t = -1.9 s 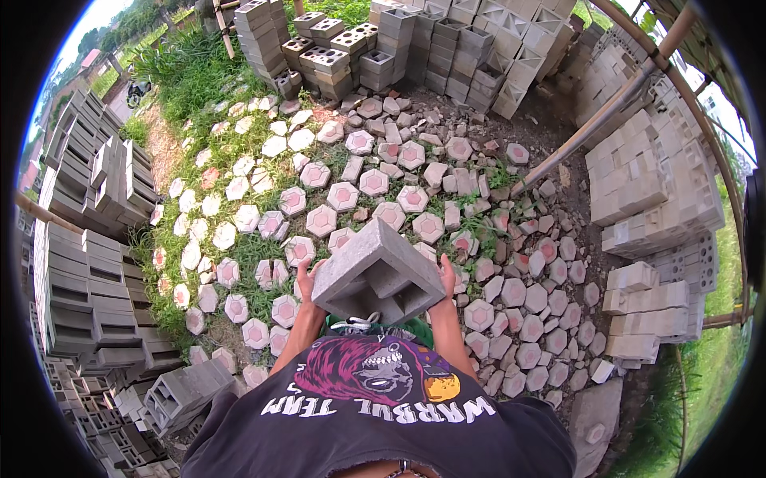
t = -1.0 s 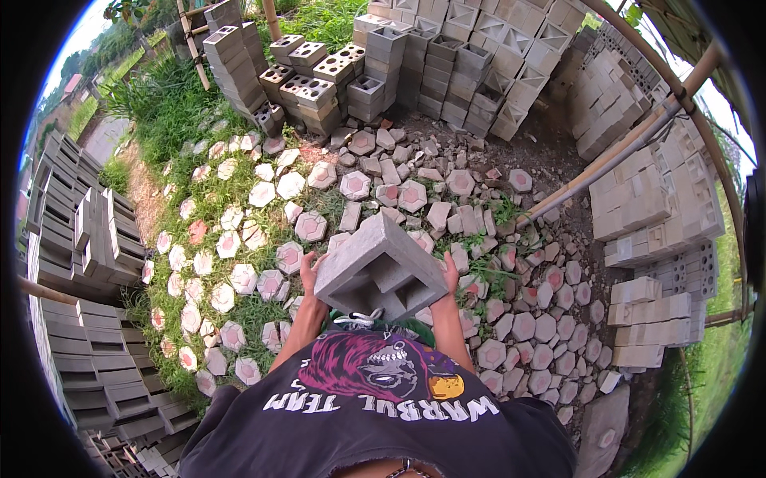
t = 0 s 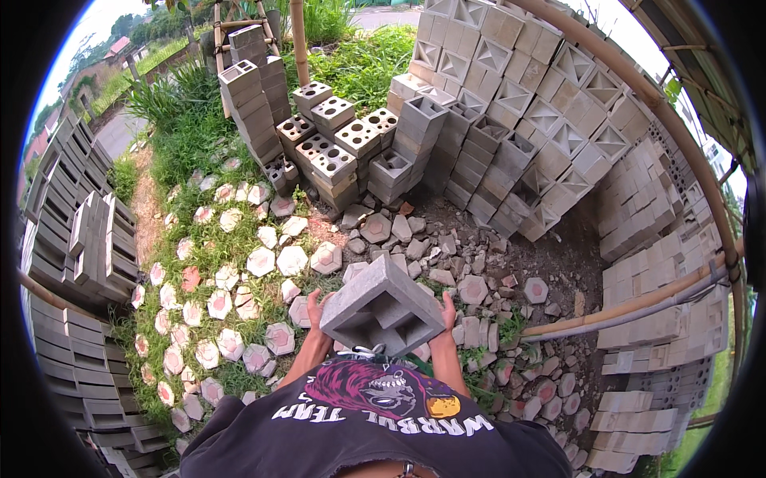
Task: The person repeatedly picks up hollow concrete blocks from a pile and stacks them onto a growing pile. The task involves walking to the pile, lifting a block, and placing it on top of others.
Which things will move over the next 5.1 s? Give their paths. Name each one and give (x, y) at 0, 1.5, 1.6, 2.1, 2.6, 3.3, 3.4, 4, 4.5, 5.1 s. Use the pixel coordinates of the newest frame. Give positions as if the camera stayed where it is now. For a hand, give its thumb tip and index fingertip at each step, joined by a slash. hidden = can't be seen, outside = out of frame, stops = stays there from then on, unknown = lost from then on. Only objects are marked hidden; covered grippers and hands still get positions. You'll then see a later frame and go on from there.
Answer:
gray square concrete breeze block: (383, 310) (408, 115) (403, 135) (400, 159) (399, 164) (396, 160) (395, 158) (392, 154) (392, 156) (391, 149)
left hand: (316, 290)/(336, 292) (365, 141)/(379, 134) (370, 168)/(381, 163) (379, 175)/(381, 174) (374, 171)/(379, 172) (367, 172)/(373, 170) (366, 167)/(371, 166) (370, 164)/(374, 165) (368, 163)/(375, 164) (379, 165)/(383, 171)
right hand: (445, 291)/(419, 290) (450, 111)/(437, 119) (439, 136)/(430, 143) (429, 172)/(421, 174) (423, 175)/(416, 177) (422, 168)/(414, 169) (421, 166)/(413, 167) (417, 161)/(409, 164) unknown

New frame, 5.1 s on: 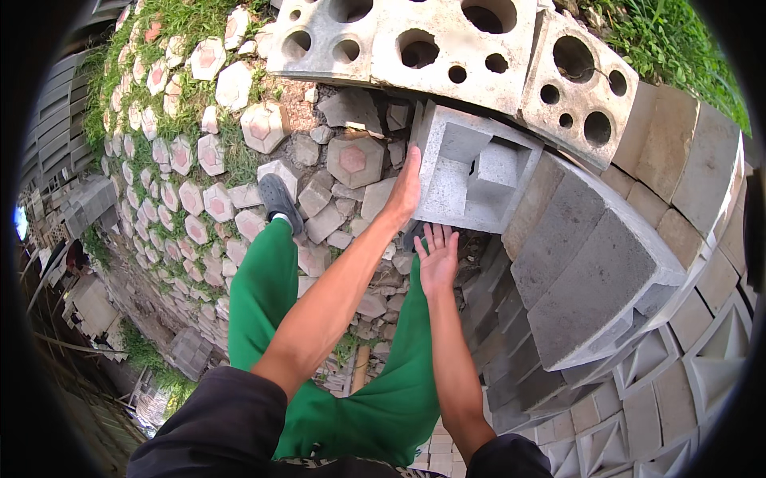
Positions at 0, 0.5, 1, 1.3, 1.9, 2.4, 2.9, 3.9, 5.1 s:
gray square concrete breeze block: (475, 171) (407, 162) (407, 162) (407, 162) hidden hidden hidden hidden hidden
left hand: (414, 147)/(429, 147) (319, 203)/(336, 193) (153, 231)/(163, 220) (129, 262)/(135, 253) (85, 269)/(88, 266) (64, 269)/(62, 268) (67, 255)/(65, 253) (58, 271)/(61, 275) (69, 300)/(70, 299)
right hand: (461, 234)/(446, 220) (345, 205)/(337, 200) (153, 217)/(166, 206) (116, 252)/(126, 244) (55, 222)/(67, 211) (32, 220)/(42, 211) (43, 233)/(49, 233) (55, 260)/(57, 257) (71, 298)/(71, 301)

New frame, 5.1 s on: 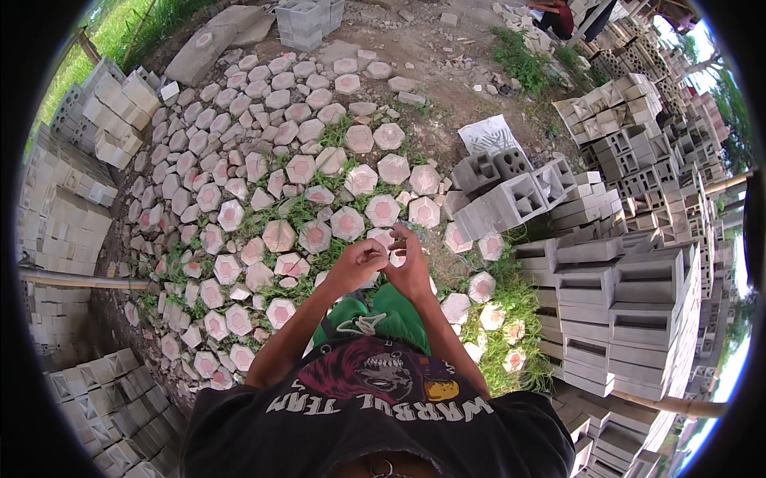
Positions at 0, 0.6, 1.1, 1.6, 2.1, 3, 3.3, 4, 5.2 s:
left hand: (385, 259)/(384, 259) (380, 145)/(381, 142) (386, 104)/(380, 95) (346, 77)/(348, 74) (295, 60)/(295, 63) (309, 8)/(313, 11) outside/(320, 1) outside outside
right hand: (380, 262)/(397, 226) (377, 148)/(386, 139) (379, 98)/(399, 94) (346, 82)/(357, 75) (296, 65)/(302, 65) (310, 4)/(305, 17) outside/(310, 15) outside outside

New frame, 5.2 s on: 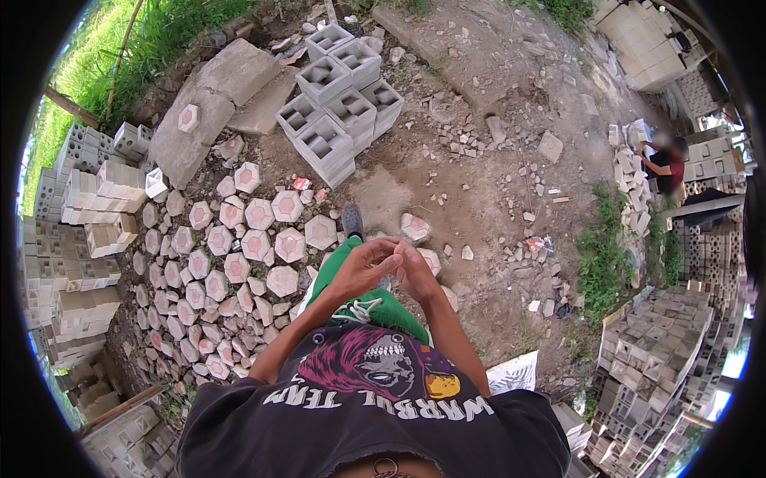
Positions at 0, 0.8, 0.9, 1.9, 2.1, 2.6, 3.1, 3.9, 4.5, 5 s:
gray square concrete breeze block: (323, 143) (323, 143) (323, 143) (323, 143) (323, 143) (327, 146) (324, 151) (330, 161) (334, 165) (342, 151)
left hand: (397, 257)/(402, 253) (381, 92)/(382, 97) (377, 94)/(377, 98) (308, 146)/(305, 152) (299, 145)/(294, 154) (296, 152)/(301, 151) (296, 164)/(303, 161) (301, 167)/(308, 164) (303, 167)/(310, 166) (308, 181)/(319, 174)
right hand: (402, 246)/(382, 239) (388, 97)/(377, 107) (383, 97)/(373, 107) (359, 137)/(364, 146) (349, 146)/(359, 151) (341, 144)/(351, 153) (345, 139)/(347, 148) (357, 149)/(347, 158) (361, 153)/(352, 162) (365, 117)/(356, 136)

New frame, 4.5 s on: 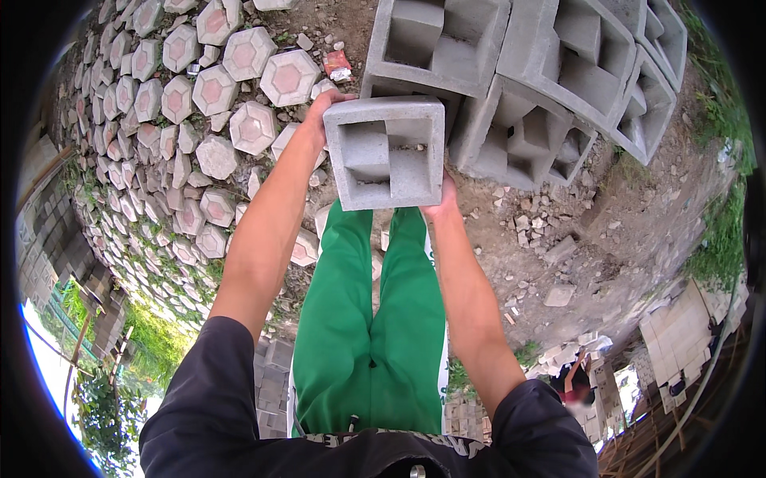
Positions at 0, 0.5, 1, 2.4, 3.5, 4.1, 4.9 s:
gray square concrete breeze block: (385, 153) (391, 284) (313, 340) (40, 268) (46, 280) (54, 295) (56, 292)
left hand: (343, 92)/(359, 96) (287, 242)/(322, 231) (224, 330)/(247, 315) (76, 316)/(65, 295) (73, 307)/(64, 289) (79, 318)/(70, 306) (75, 310)/(70, 301)
right hand: (442, 165)/(418, 157) (502, 248)/(451, 243) (466, 234)/(381, 234) unknown

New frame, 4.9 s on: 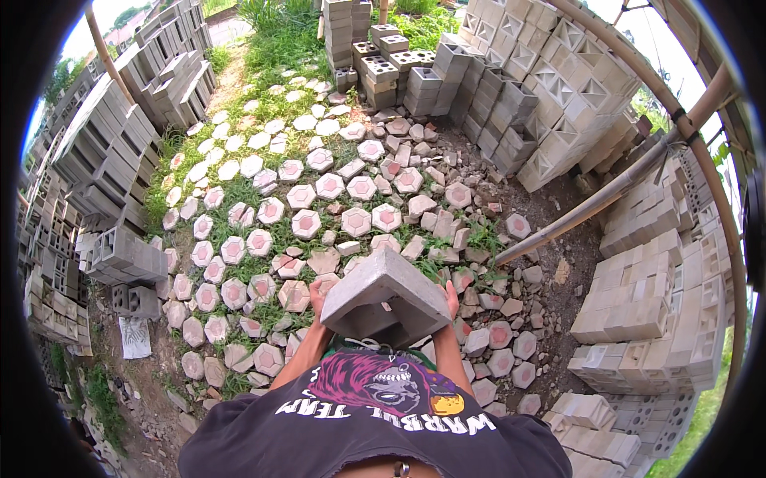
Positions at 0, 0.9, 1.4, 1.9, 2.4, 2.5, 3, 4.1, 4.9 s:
gray square concrete breeze block: (385, 300) (383, 175) (411, 118) (447, 105) (456, 71) (454, 66) (443, 53) (430, 85) (429, 82)
left hand: (321, 278)/(345, 277) (332, 161)/(350, 162) (366, 106)/(382, 107) (415, 84)/(428, 90) (424, 58)/(436, 61) (421, 57)/(432, 59) (413, 54)/(422, 54) (413, 74)/(415, 77) (411, 73)/(415, 77)
right hand: (451, 281)/(433, 284) (435, 165)/(419, 163) (454, 114)/(439, 112) (489, 108)/(472, 106) (492, 70)/(476, 71) (488, 62)/(472, 64) (464, 46)/(454, 49) (451, 94)/(444, 95) (450, 88)/(445, 90)

